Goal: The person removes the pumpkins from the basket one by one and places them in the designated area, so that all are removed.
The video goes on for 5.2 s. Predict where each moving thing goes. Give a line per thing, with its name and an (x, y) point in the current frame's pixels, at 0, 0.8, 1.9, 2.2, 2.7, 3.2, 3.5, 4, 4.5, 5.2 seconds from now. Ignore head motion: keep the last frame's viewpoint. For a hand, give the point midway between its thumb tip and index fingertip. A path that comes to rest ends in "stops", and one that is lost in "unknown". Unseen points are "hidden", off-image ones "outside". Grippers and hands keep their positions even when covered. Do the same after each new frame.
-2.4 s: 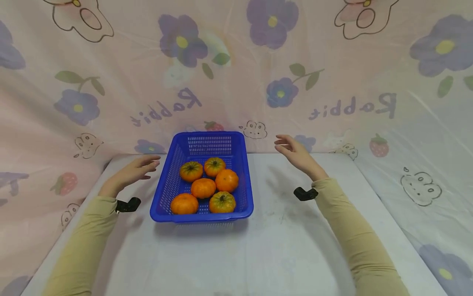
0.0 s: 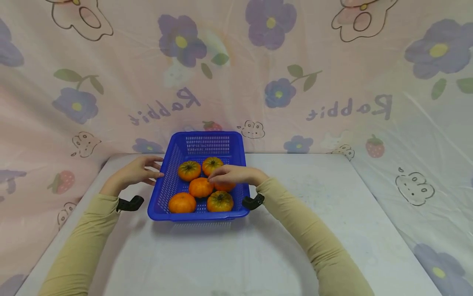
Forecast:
small yellow-orange pumpkin: (220, 202) (220, 202) (220, 202) (220, 202) (222, 203) (221, 203) (217, 199) (224, 181) (244, 162) (265, 159)
right hand: (211, 182) (212, 192) (214, 195) (216, 198) (218, 201) (219, 202) (216, 194) (226, 173) (250, 155) (273, 155)

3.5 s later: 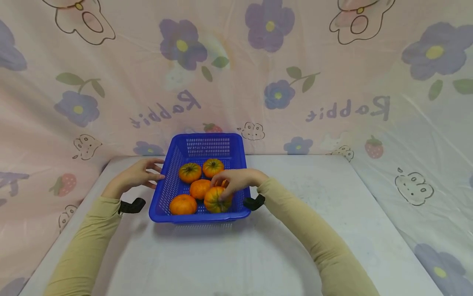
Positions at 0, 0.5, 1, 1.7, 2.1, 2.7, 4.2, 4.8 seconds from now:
small yellow-orange pumpkin: (218, 200) (225, 182) (244, 163) (265, 160) (268, 163) (267, 169) stops
right hand: (216, 195) (227, 174) (251, 157) (273, 156) (276, 160) (275, 165) (275, 164) (283, 157)

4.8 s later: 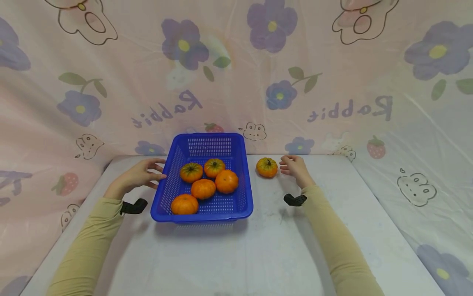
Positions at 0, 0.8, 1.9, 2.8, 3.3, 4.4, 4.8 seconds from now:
right hand: (285, 157) (274, 140) (230, 157) (220, 162) (217, 163) (217, 168) (218, 172)

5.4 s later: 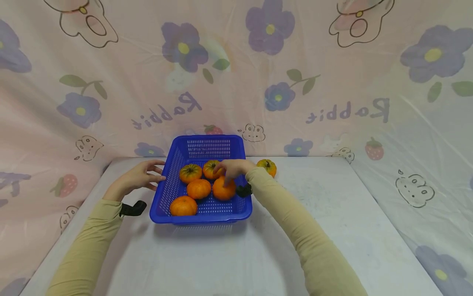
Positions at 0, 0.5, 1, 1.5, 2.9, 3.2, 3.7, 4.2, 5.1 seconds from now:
small orange pumpkin: (224, 188) (223, 191) (223, 192) (224, 183) (261, 154) (278, 156) (287, 164) (291, 167) (290, 173)
right hand: (220, 180) (221, 186) (221, 189) (221, 181) (267, 152) (284, 155) (292, 162) (294, 166) (293, 170)

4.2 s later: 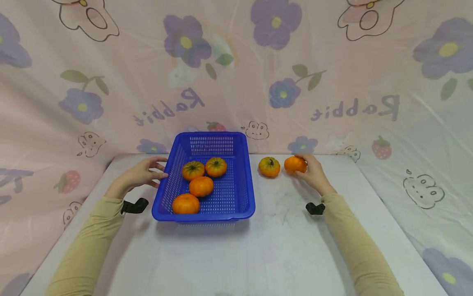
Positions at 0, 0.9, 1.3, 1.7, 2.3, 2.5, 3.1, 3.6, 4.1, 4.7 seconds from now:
right hand: (299, 165) (298, 168) (301, 165) (299, 168) (297, 169) (296, 168) (293, 168) (301, 165) (287, 154) (257, 155)

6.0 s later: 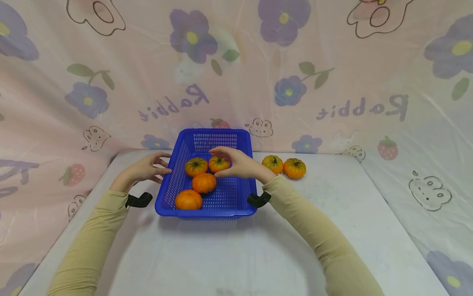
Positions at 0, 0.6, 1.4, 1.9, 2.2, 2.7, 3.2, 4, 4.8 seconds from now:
small orange pumpkin: (203, 183) (203, 183) (203, 183) (204, 184) (205, 183) (208, 180) (211, 175) (225, 158) (255, 154)
right hand: (213, 164) (206, 174) (205, 184) (204, 185) (205, 185) (209, 180) (212, 174) (229, 154) (259, 150)

